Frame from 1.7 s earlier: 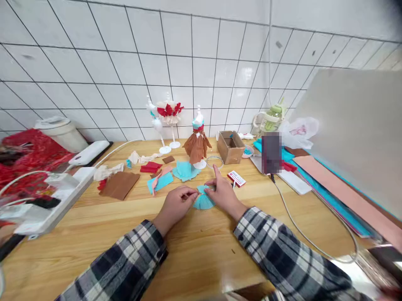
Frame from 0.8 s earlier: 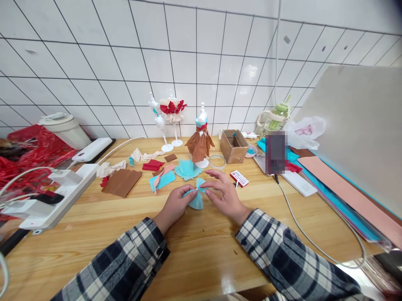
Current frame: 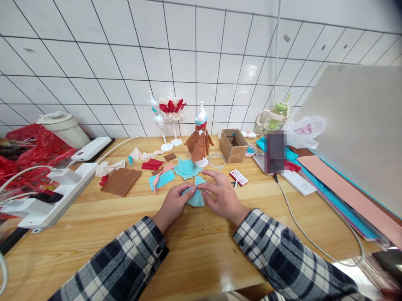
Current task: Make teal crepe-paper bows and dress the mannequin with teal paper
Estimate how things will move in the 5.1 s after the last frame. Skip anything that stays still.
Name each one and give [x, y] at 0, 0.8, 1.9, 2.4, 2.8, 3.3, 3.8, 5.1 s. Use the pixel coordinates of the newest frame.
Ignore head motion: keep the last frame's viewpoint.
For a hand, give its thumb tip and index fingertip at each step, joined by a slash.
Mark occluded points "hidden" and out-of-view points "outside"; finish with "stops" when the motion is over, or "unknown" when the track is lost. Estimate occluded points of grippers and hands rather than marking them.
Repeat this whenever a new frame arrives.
teal crepe-paper bow: [197, 192] [195, 194] [196, 197] [196, 191] [199, 202] [202, 188] [202, 193] [196, 194]
left hand: [196, 190]/[197, 195] [195, 190]/[195, 196] [197, 193]/[196, 198] [195, 192]/[198, 196] [197, 201]/[201, 208] [188, 183]/[196, 182] [203, 195]/[203, 198] [198, 188]/[196, 191]
right hand: [205, 192]/[197, 188] [206, 193]/[196, 188] [209, 192]/[195, 193] [209, 185]/[206, 175] [203, 196]/[200, 189] [207, 185]/[209, 183] [204, 186]/[207, 182] [197, 195]/[200, 182]

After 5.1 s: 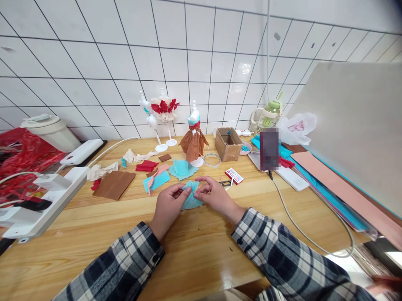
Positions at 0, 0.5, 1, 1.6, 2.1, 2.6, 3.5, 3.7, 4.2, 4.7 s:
teal crepe-paper bow: [192, 195] [194, 194] [199, 184] [202, 145] [204, 143] [193, 151] stops
small mannequin in brown paper dress: [194, 139] [194, 139] [194, 139] [191, 135] [191, 137] [193, 152] [193, 152] [195, 152] stops
left hand: [193, 189]/[192, 191] [194, 190]/[192, 192] [185, 163]/[182, 157] [194, 167]/[193, 165] [201, 175]/[200, 166] [203, 185]/[202, 175] [199, 173]/[196, 170] [196, 173]/[196, 171] [197, 174]/[196, 173] [194, 175]/[195, 179]
right hand: [193, 196]/[196, 182] [193, 194]/[196, 191] [200, 183]/[203, 184] [207, 142]/[208, 143] [207, 140]/[209, 142] [195, 148]/[197, 149] [195, 145]/[198, 147] [196, 146]/[198, 147] [195, 146]/[200, 147] [199, 146]/[206, 146]

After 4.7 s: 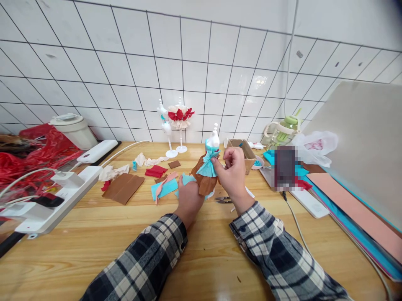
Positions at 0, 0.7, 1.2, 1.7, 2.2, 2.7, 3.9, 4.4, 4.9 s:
left hand: [203, 186]/[203, 190] [206, 185]/[208, 182] [205, 186]/[206, 187] [205, 186]/[207, 184] [205, 186]/[207, 183] stops
right hand: [214, 159]/[221, 159] [210, 165]/[206, 159] [217, 170]/[223, 158] [216, 167]/[217, 172] [216, 169]/[217, 176] [215, 168]/[209, 162] [216, 168]/[207, 166] [216, 176]/[205, 167] [214, 175]/[204, 164]

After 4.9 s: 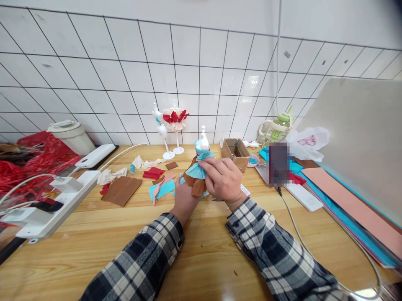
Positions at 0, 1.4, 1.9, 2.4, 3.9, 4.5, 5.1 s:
teal crepe-paper bow: [199, 166] [198, 165] [201, 166] [201, 165] [190, 156] stops
small mannequin in brown paper dress: [199, 167] [199, 167] [201, 167] hidden [194, 160] stops
right hand: [208, 173]/[198, 163] [205, 167]/[210, 167] [212, 166]/[215, 169] [212, 163]/[210, 162] [213, 189]/[207, 186] [228, 185]/[223, 184] [242, 196]/[234, 195]

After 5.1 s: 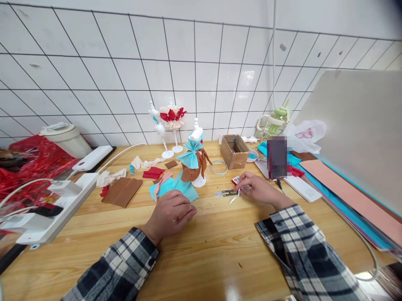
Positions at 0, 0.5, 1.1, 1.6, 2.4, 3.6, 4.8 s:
metal thread snips: [226, 193] [226, 193] [226, 217] [226, 223] stops
small red-and-white box: [236, 181] [244, 184] [238, 182] [231, 187] [212, 187] [210, 188] hidden
thin white tape strip: [235, 197] hidden hidden [218, 196] [211, 200] [208, 200] hidden
stack of teal crepe-paper pieces: [184, 189] [184, 189] [184, 189] [184, 189] [176, 185] stops
left hand: [193, 211]/[195, 213] [213, 213]/[213, 214] [218, 234]/[223, 215] [220, 232]/[221, 229] [207, 197]/[201, 201] [208, 200]/[210, 203] [205, 195]/[205, 198]
right hand: [243, 191]/[235, 191] [239, 192]/[235, 186] [235, 183]/[236, 174] [231, 194]/[234, 172] [217, 197]/[210, 179] [214, 198]/[208, 194] [214, 199]/[211, 202]

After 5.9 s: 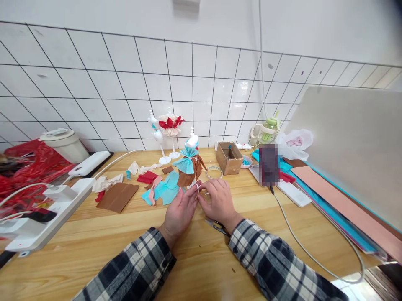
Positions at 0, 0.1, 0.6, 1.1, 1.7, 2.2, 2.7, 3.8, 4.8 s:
thin white tape strip: [197, 186] [198, 186] [209, 192] [205, 199] [204, 199] stops
left hand: [181, 187]/[202, 183] [182, 187]/[202, 184] [201, 198]/[201, 206] [203, 202]/[207, 202] [202, 201]/[206, 201] [200, 201]/[203, 201] [202, 201]/[205, 201] [202, 202]/[205, 203] [201, 204]/[204, 206]
right hand: [200, 197]/[199, 191] [201, 195]/[200, 193] [216, 194]/[217, 196] [208, 198]/[207, 199] [208, 200]/[202, 200] [206, 202]/[201, 200] [207, 202]/[202, 201] stops

